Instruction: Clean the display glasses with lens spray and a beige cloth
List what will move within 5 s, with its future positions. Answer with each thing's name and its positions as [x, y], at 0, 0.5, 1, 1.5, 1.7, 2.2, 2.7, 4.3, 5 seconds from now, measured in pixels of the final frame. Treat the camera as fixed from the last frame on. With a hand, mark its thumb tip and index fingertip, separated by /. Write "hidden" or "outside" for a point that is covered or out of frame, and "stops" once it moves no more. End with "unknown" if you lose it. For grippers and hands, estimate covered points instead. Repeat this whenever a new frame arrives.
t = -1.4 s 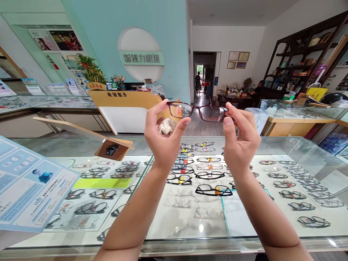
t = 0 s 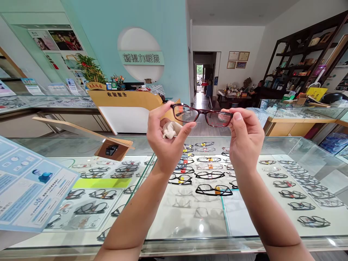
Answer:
dark red framed glasses: [202, 115] [203, 115] [203, 116] [202, 117] [202, 117] [205, 115] [203, 122] [201, 153] [201, 153]
beige cleaning cloth: [170, 130] [172, 131] [172, 133] [175, 135] [176, 134] [183, 142] [188, 150] [167, 144] [169, 146]
left hand: [196, 124]/[172, 104] [198, 125]/[173, 103] [198, 125]/[173, 106] [200, 123]/[172, 113] [196, 119]/[174, 112] [190, 113]/[182, 112] [200, 123]/[200, 136] [184, 149]/[177, 144] [186, 150]/[177, 148]
right hand: [235, 115]/[229, 113] [235, 115]/[229, 112] [235, 114]/[230, 114] [233, 113]/[227, 115] [234, 113]/[227, 115] [242, 116]/[227, 115] [206, 135]/[201, 134] [210, 154]/[209, 155] [207, 156]/[208, 155]

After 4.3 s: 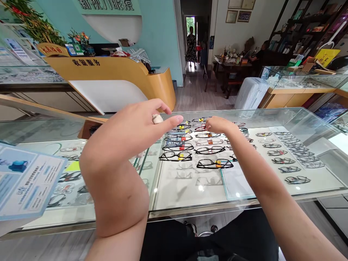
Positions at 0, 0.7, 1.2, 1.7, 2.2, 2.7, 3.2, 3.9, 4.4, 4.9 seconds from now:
clear framed glasses: [201, 125] [201, 125] [201, 125] [201, 125] [200, 125] [210, 78] hidden hidden hidden [208, 78]
beige cleaning cloth: [158, 119] [160, 122] [163, 123] [164, 124] [166, 126] [165, 121] [176, 130] [182, 118] [166, 120] [153, 106]
left hand: [180, 125]/[171, 119] [183, 126]/[171, 123] [187, 125]/[175, 125] [186, 123]/[175, 127] [189, 128]/[176, 127] [202, 103]/[190, 117] [200, 86]/[194, 100] [208, 97]/[199, 107] [187, 87]/[180, 88] [147, 70]/[150, 73]
right hand: [208, 130]/[207, 131] [205, 132]/[207, 130] [205, 135]/[207, 134] [205, 132]/[208, 132] [202, 129]/[201, 130] [218, 101]/[205, 90] [216, 111]/[189, 93] [211, 92]/[212, 101] [209, 92]/[210, 98] [206, 96]/[208, 103]

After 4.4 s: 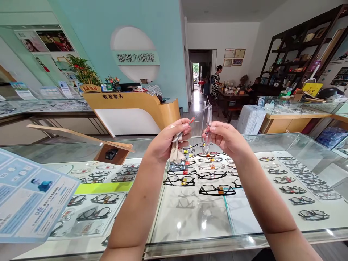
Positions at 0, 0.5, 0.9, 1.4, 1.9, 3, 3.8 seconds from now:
clear framed glasses: [207, 127] [204, 129] [213, 125] [239, 122] [241, 116] [222, 123] [208, 133]
beige cleaning cloth: [177, 149] [167, 137] [175, 142] [198, 150] [163, 150] hidden hidden
small white spray bottle: hidden hidden hidden [167, 152] hidden [162, 147] [182, 132]
left hand: [192, 126]/[188, 125] [165, 113]/[168, 115] [182, 118]/[180, 119] [215, 144]/[213, 132] [164, 137]/[163, 135] [167, 149]/[166, 150] [174, 116]/[187, 137]
right hand: [208, 128]/[209, 131] [206, 130]/[208, 135] [217, 126]/[216, 127] [228, 117]/[227, 122] [234, 112]/[232, 116] [222, 116]/[224, 122] [203, 135]/[209, 139]

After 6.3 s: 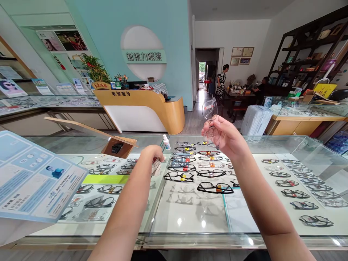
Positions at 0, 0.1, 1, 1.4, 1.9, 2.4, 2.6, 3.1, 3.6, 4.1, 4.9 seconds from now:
clear framed glasses: [210, 121] [211, 121] [202, 126] [202, 126] [206, 122] [208, 122] [209, 121] [212, 119] [211, 118] [211, 118] [206, 120]
beige cleaning cloth: [156, 166] [158, 165] [190, 144] [191, 144] [193, 143] [195, 140] [197, 141] [199, 140] [199, 142] [202, 142] [203, 142]
right hand: [212, 120]/[215, 127] [213, 120]/[215, 126] [204, 124]/[208, 132] [205, 124]/[207, 132] [207, 121]/[212, 127] [208, 120]/[210, 125] [207, 120]/[210, 125] [210, 119]/[215, 124] [208, 121]/[213, 124] [208, 120]/[212, 124] [206, 122]/[210, 127]

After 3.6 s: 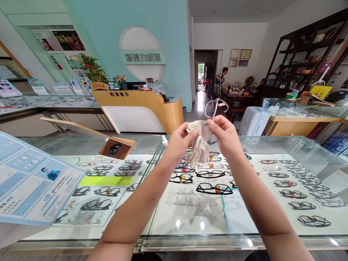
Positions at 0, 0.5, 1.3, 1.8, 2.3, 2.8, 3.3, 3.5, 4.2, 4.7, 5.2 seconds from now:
clear framed glasses: [210, 119] [210, 119] [205, 121] [205, 121] [204, 121] [204, 120] [203, 121] [204, 121] [199, 131] [189, 133] [188, 134]
beige cleaning cloth: [198, 143] [202, 143] [202, 143] [204, 146] [202, 147] [195, 152] [198, 146] [195, 152] [182, 140] [178, 138] [182, 138]
left hand: [202, 130]/[198, 131] [194, 125]/[201, 131] [215, 143]/[208, 139] [213, 145]/[208, 139] [212, 137]/[207, 139] [199, 130]/[201, 145] [207, 136]/[206, 137] [198, 129]/[202, 140] [175, 112]/[186, 128] [168, 112]/[180, 126] [184, 118]/[184, 123]
right hand: [207, 121]/[212, 125] [207, 121]/[211, 125] [205, 123]/[209, 128] [207, 122]/[209, 128] [204, 126]/[206, 133] [204, 124]/[206, 132] [203, 125]/[204, 131] [201, 126]/[204, 133] [200, 132]/[202, 137] [190, 140]/[195, 146] [187, 140]/[193, 145]

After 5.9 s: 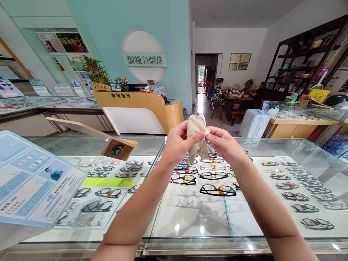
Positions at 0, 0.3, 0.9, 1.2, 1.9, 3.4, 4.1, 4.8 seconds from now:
clear framed glasses: [205, 136] [198, 142] [203, 139] [202, 140] [216, 134] [196, 119] [200, 117] [204, 117]
beige cleaning cloth: [197, 134] [192, 140] [195, 141] [193, 139] [188, 131] [161, 131] [167, 130] [172, 130]
left hand: [208, 134]/[201, 130] [201, 127]/[197, 136] [205, 132]/[199, 134] [188, 118]/[191, 132] [214, 144]/[199, 114] [190, 125]/[170, 110] [191, 123]/[175, 108] [195, 125]/[182, 114]
right hand: [204, 134]/[207, 141] [195, 146]/[199, 152] [200, 140]/[205, 147] [202, 138]/[207, 145] [220, 131]/[223, 142] [214, 135]/[223, 113] [218, 127]/[223, 113] [220, 126]/[225, 113]

